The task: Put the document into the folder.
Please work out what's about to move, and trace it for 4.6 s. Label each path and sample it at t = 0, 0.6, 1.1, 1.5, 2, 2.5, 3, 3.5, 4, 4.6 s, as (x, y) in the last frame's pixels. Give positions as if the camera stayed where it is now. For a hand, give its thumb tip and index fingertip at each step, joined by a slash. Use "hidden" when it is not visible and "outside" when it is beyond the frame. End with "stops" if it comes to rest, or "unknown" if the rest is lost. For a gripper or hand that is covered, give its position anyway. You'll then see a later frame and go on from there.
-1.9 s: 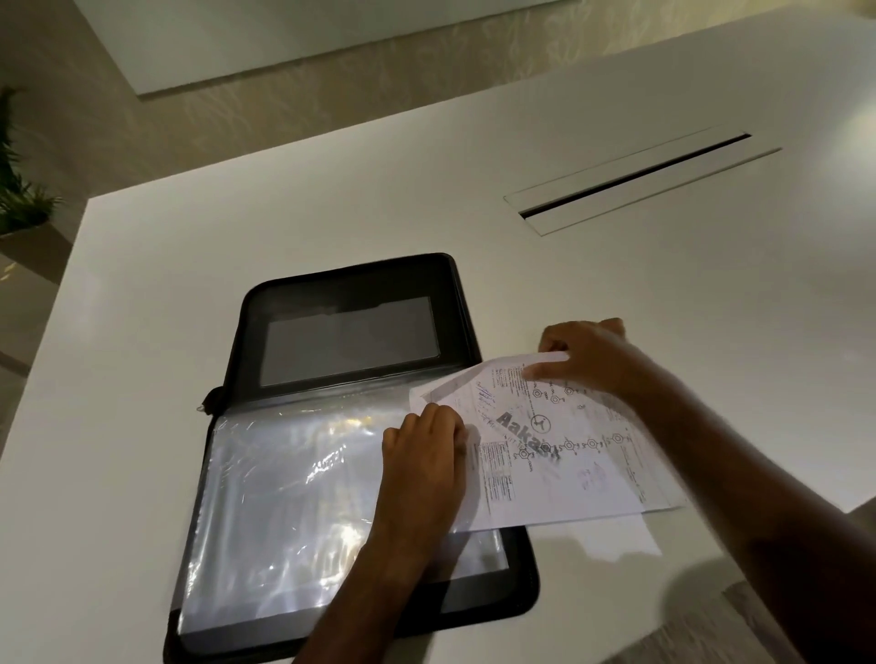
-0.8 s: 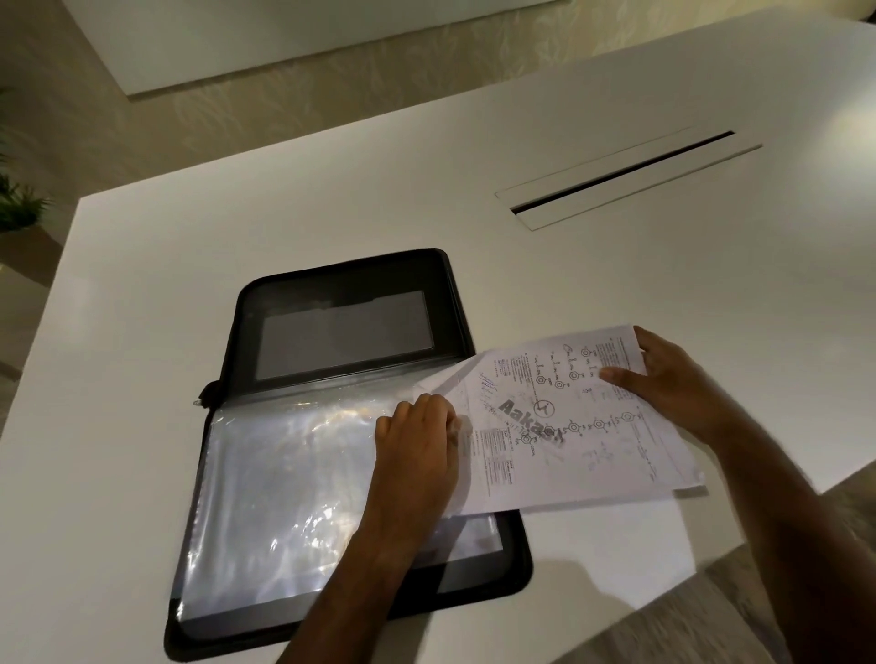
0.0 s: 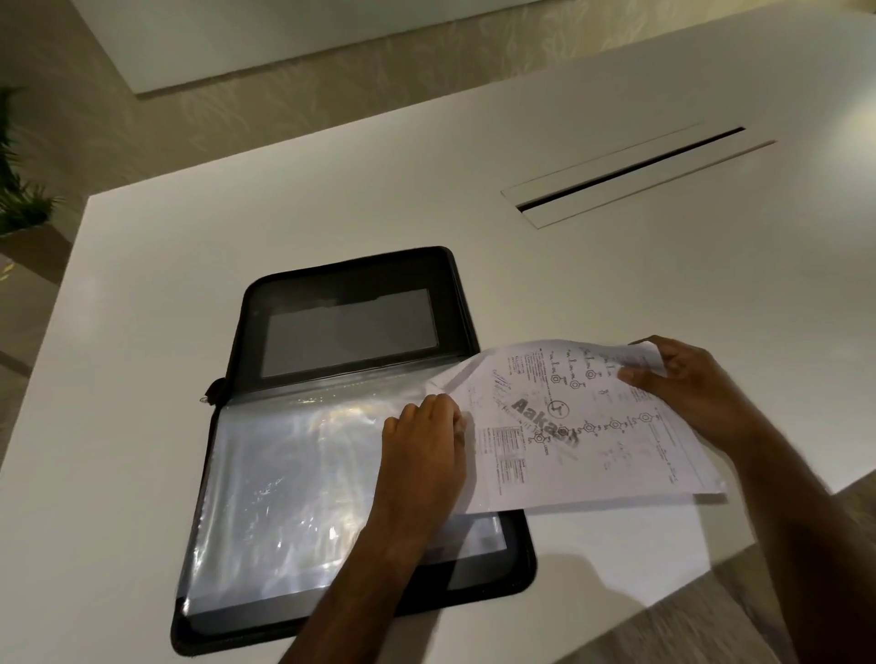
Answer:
printed white paper document: (564, 424) (616, 412) (608, 372) (571, 364) (549, 367) (595, 383) (627, 409) (623, 399) (590, 425) (565, 434)
left hand: (467, 418)/(456, 431) (456, 416)/(453, 431) (449, 388)/(450, 392) (462, 353)/(459, 347) (452, 336)/(455, 329) (436, 414)/(448, 418) (453, 435)/(451, 447) (444, 428)/(442, 434) (445, 419)/(443, 428) (452, 422)/(442, 430)
right hand: (623, 370)/(620, 360) (679, 368)/(675, 358) (686, 350)/(697, 331) (660, 349)/(665, 326) (564, 328)/(573, 314) (608, 337)/(607, 330) (627, 362)/(621, 353) (614, 347)/(608, 340) (560, 383)/(554, 370) (512, 357)/(504, 357)

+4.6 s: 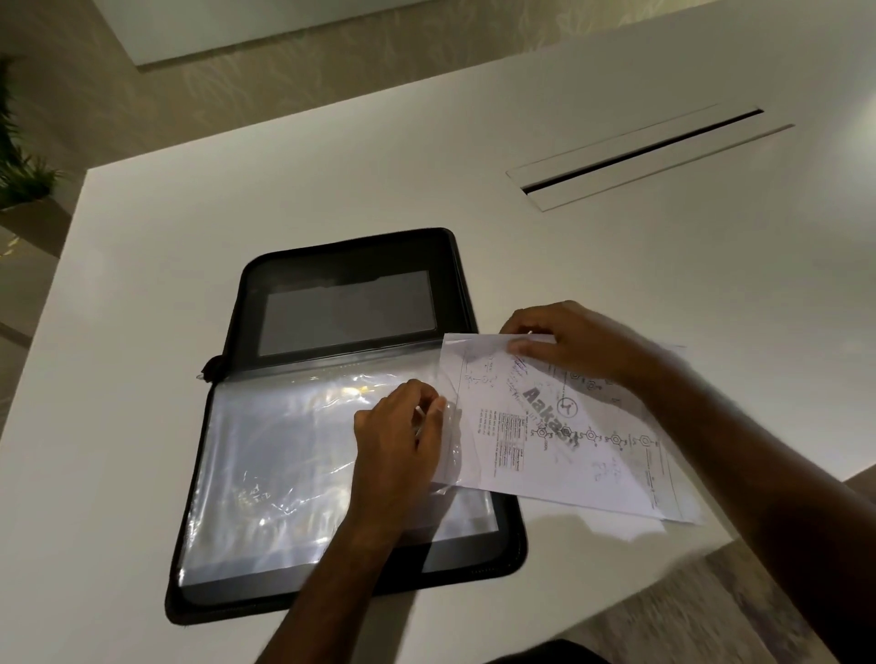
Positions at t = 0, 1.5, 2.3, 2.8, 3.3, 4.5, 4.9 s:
printed white paper document: (561, 420) (514, 407) (527, 415) (533, 420) (537, 425) (468, 429) (421, 435)
left hand: (447, 405)/(436, 413) (471, 413)/(454, 400) (463, 421)/(453, 430) (463, 425)/(452, 438) (459, 421)/(454, 426) stops
right hand: (511, 342)/(503, 341) (455, 351)/(461, 324) (514, 339)/(548, 325) (583, 333)/(613, 320) (608, 385)/(620, 367) (564, 388)/(566, 394) (523, 397)/(529, 398)

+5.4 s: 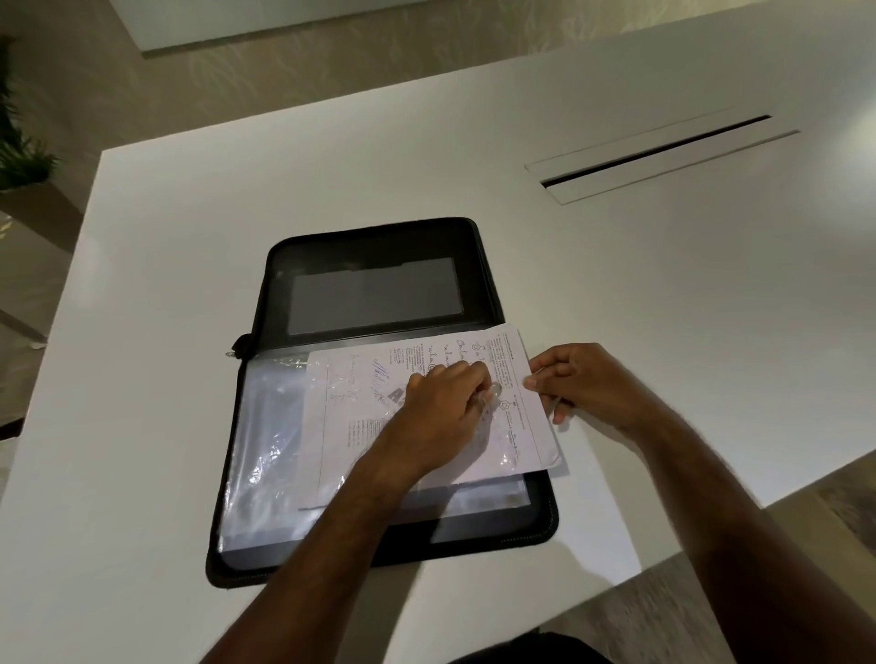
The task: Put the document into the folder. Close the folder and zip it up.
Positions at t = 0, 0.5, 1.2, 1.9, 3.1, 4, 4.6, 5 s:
printed white paper document: (422, 415) (366, 419) (320, 400) (320, 400) (320, 400) (320, 400) hidden hidden
maroon and black zip folder: (381, 390) (381, 390) (381, 390) (381, 390) (396, 359) (422, 382) (423, 405) (417, 403)
left hand: (490, 387)/(488, 396) (489, 377)/(488, 387) (483, 381)/(474, 390) (331, 406)/(304, 362) (266, 279)/(264, 274) (263, 336)/(267, 316) (278, 376)/(279, 352) (272, 321)/(271, 304)
right hand: (527, 379)/(529, 381) (496, 377)/(488, 379) (505, 360)/(495, 369) (421, 406)/(456, 340) (512, 276)/(502, 283) (583, 266)/(555, 291) (538, 319)/(543, 329) (411, 307)/(412, 311)

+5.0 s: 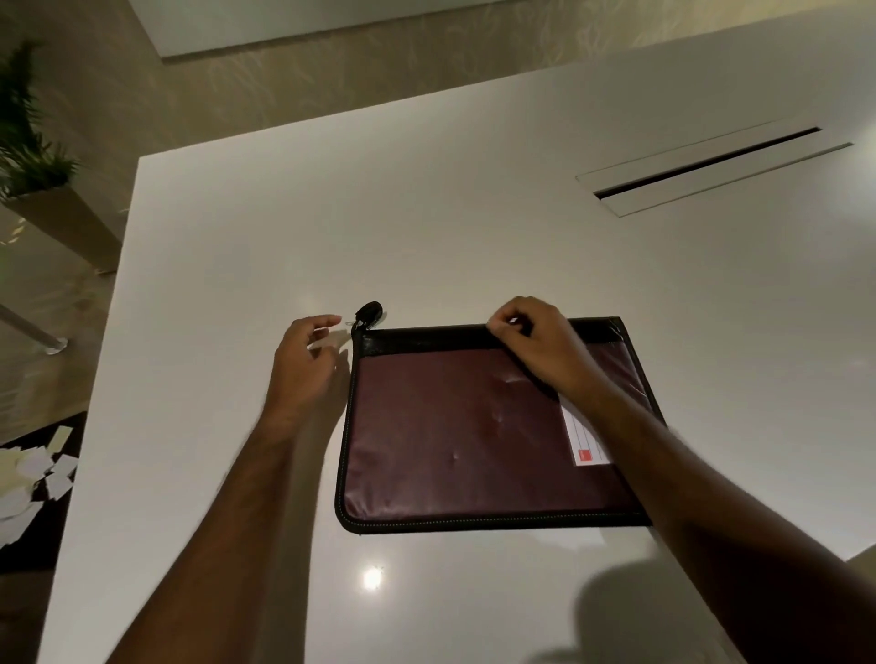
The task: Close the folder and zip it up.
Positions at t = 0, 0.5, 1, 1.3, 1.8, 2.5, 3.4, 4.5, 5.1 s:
left hand: (342, 337)/(341, 319) (351, 326)/(356, 322) (342, 331)/(345, 334) (339, 351)/(341, 354) (330, 390)/(340, 396) (305, 490)/(320, 509) (326, 535)/(334, 544) (337, 551)/(332, 560) (336, 519)/(354, 503)
right hand: (492, 325)/(492, 328) (385, 320)/(369, 299) (369, 310)/(367, 315) (368, 308)/(366, 312) (368, 308)/(369, 313) (370, 305)/(371, 307) (334, 430)/(345, 424) (351, 557)/(340, 544) (347, 555)/(323, 543)

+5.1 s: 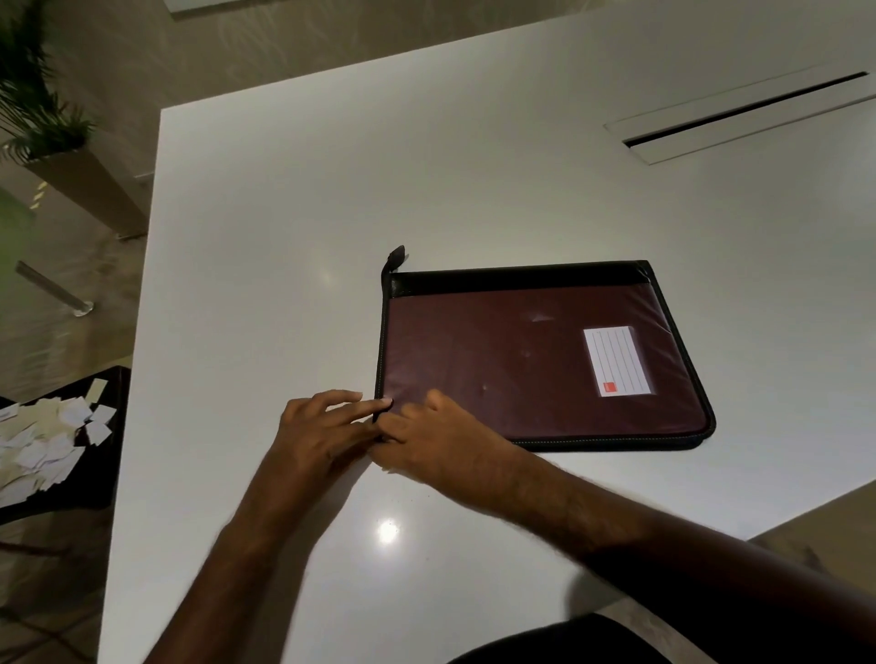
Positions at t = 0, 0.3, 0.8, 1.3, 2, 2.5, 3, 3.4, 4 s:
left hand: (372, 440)/(388, 426) (369, 436)/(387, 417) (369, 438)/(387, 415) (368, 440)/(390, 418) (371, 441)/(388, 420) (375, 445)/(388, 422) (544, 453)/(540, 410) (652, 447)/(662, 404) (641, 442)/(652, 409)
right hand: (385, 468)/(362, 457) (412, 454)/(395, 453) (461, 462)/(452, 461) (517, 465)/(511, 463) (641, 475)/(629, 463) (706, 460)/(697, 457) (711, 470)/(709, 465) (701, 469)/(701, 456) (721, 429)/(749, 423)

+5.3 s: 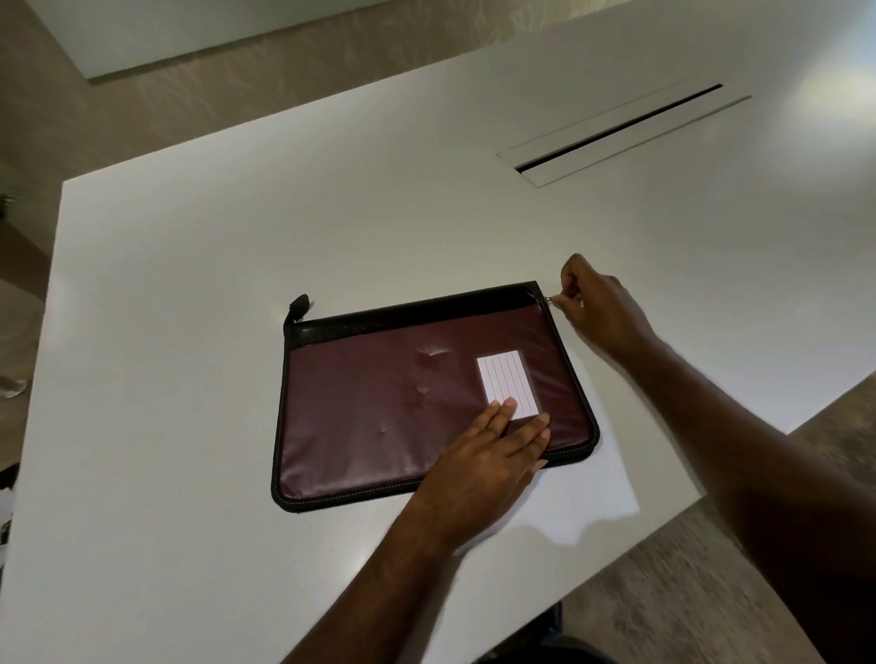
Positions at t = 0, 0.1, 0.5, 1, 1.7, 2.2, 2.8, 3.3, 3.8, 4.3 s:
maroon and black zip folder: (430, 394) (430, 394) (431, 393) (432, 391) (432, 395) (432, 394) (444, 377) (421, 396) (306, 398) (241, 412)
left hand: (532, 462)/(541, 431) (532, 462)/(541, 430) (541, 459)/(542, 427) (443, 340)/(444, 316) (411, 302)/(393, 314) (397, 294)/(377, 308) (356, 313)/(349, 340) (321, 365)/(323, 391) (206, 368)/(211, 399) (143, 388)/(149, 418)
right hand: (557, 299)/(573, 291) (553, 292)/(569, 284) (549, 290)/(563, 280) (539, 333)/(547, 343) (467, 460)/(452, 495) (498, 439)/(476, 467) (551, 346)/(550, 362) (509, 351)/(513, 351) (389, 373)/(395, 351) (314, 406)/(319, 368)

